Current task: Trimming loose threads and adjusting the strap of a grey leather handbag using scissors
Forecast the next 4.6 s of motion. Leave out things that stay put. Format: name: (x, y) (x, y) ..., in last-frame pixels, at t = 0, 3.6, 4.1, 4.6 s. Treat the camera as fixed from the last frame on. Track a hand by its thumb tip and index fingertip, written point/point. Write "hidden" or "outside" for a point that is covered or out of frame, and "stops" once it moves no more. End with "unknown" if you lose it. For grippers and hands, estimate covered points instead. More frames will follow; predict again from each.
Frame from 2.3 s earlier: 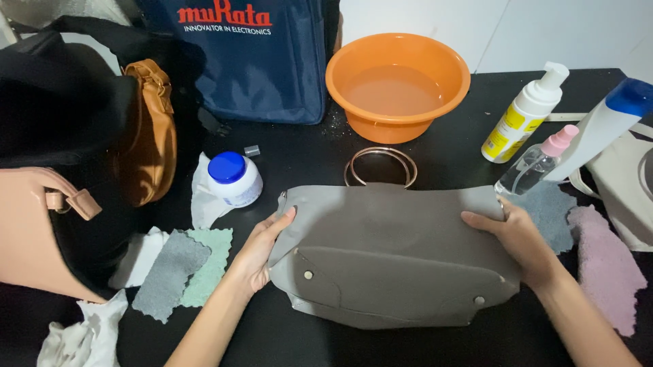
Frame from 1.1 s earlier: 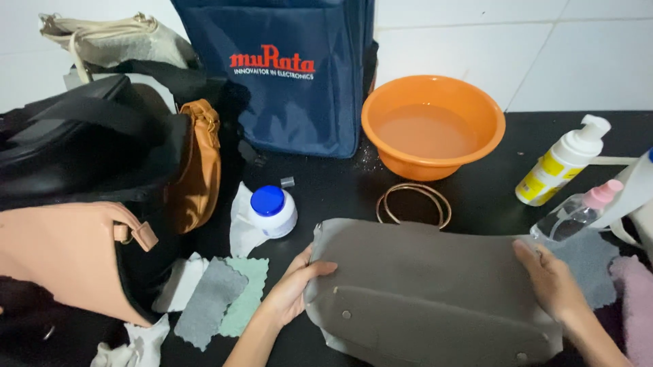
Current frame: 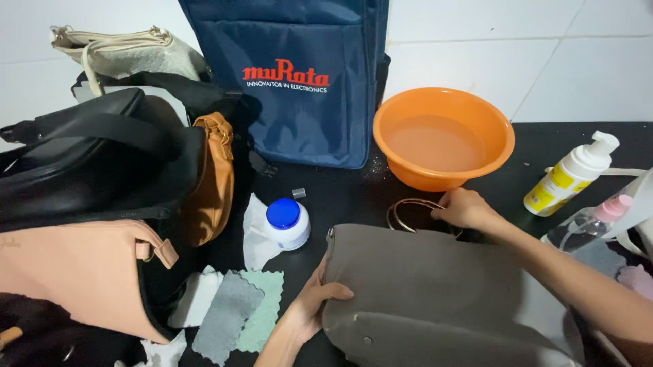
grey leather handbag with metal ring handles: (447, 296) hidden outside outside
left hand: (351, 289)/(344, 248) (359, 309)/(374, 292) (364, 302)/(374, 293) (365, 303)/(369, 315)

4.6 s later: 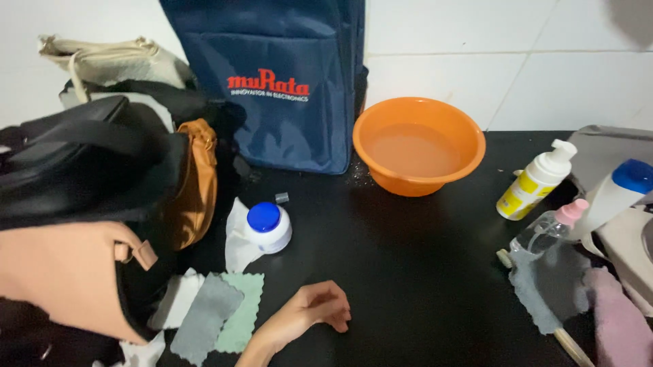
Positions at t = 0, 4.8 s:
left hand: (343, 300)/(347, 312) (338, 332)/(341, 325)

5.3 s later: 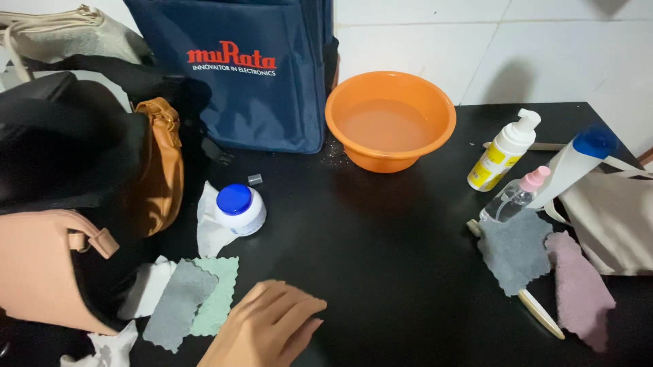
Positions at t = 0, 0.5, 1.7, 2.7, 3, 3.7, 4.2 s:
grey leather handbag with metal ring handles: hidden hidden (381, 219) (372, 197) (376, 204) (374, 221) (377, 232)
grey leather shoulder strap: hidden hidden (440, 264) (429, 258) (429, 255) (443, 265) (425, 271)
left hand: (319, 317)/(324, 305) (329, 313)/(272, 195) (291, 189)/(267, 198) (291, 168)/(278, 140) (293, 174)/(282, 148) (285, 195)/(256, 163) (431, 363)/(407, 338)

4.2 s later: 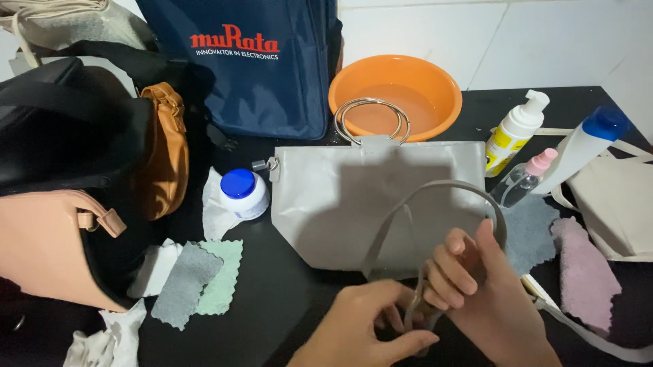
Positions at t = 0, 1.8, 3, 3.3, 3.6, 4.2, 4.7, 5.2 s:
grey leather handbag with metal ring handles: (377, 206) (377, 206) (377, 206) (377, 206) (377, 210) (390, 198) (352, 246) (347, 251)
grey leather shoulder strap: (428, 250) (476, 310) (324, 302) (447, 302) (494, 317) (485, 311) (477, 322) (492, 337)
left hand: (432, 337)/(409, 314) (340, 344)/(344, 334) unknown
right hand: (487, 221)/(456, 259) (605, 242)/(612, 288) (625, 257)/(576, 249) (616, 246)/(566, 244) (551, 238)/(513, 246) (567, 249)/(532, 262) (500, 272)/(479, 291) (532, 267)/(485, 263)

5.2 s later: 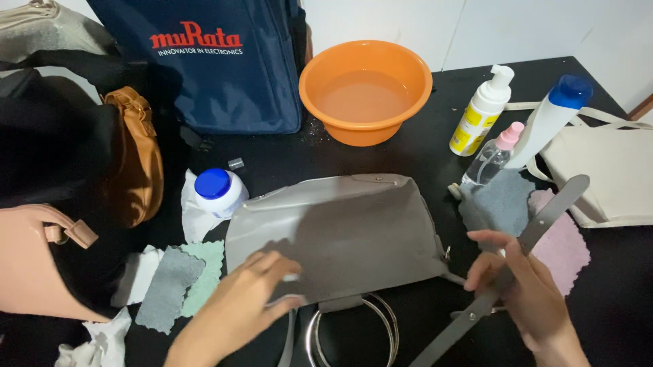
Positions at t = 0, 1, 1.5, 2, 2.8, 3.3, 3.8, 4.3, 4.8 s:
grey leather handbag with metal ring handles: (335, 241) (335, 241) (335, 241) (335, 241) (335, 241) (335, 241) (316, 230) (309, 237) (309, 237)
grey leather shoulder strap: (477, 311) (500, 297) (453, 284) (490, 306) (470, 302) (408, 338) (412, 290) (399, 227) (418, 224)
left hand: (302, 305)/(304, 274) outside (292, 345)/(269, 360) unknown

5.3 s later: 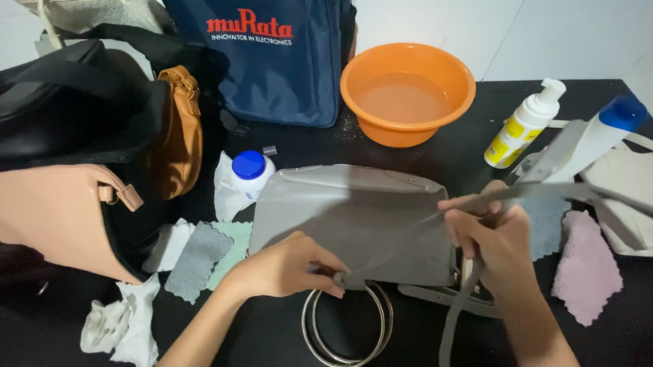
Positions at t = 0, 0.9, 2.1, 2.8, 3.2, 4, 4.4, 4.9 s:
grey leather shoulder strap: (464, 229) (459, 261) (454, 290) (424, 234) (453, 240) (456, 218) (415, 239) (426, 266)
left hand: (345, 293)/(337, 292) (424, 278)/(435, 260) (441, 311)/(469, 209) (315, 213)/(319, 229) (280, 225)/(274, 182) (418, 213)/(428, 208) (323, 200)/(361, 201) (373, 252)/(388, 252)
right hand: (446, 212)/(450, 212) (498, 276)/(546, 262) (455, 309)/(450, 289) (550, 330)/(548, 305) (483, 290)/(486, 275) (545, 228)/(535, 215) (543, 247)/(534, 227) (409, 292)/(420, 236)

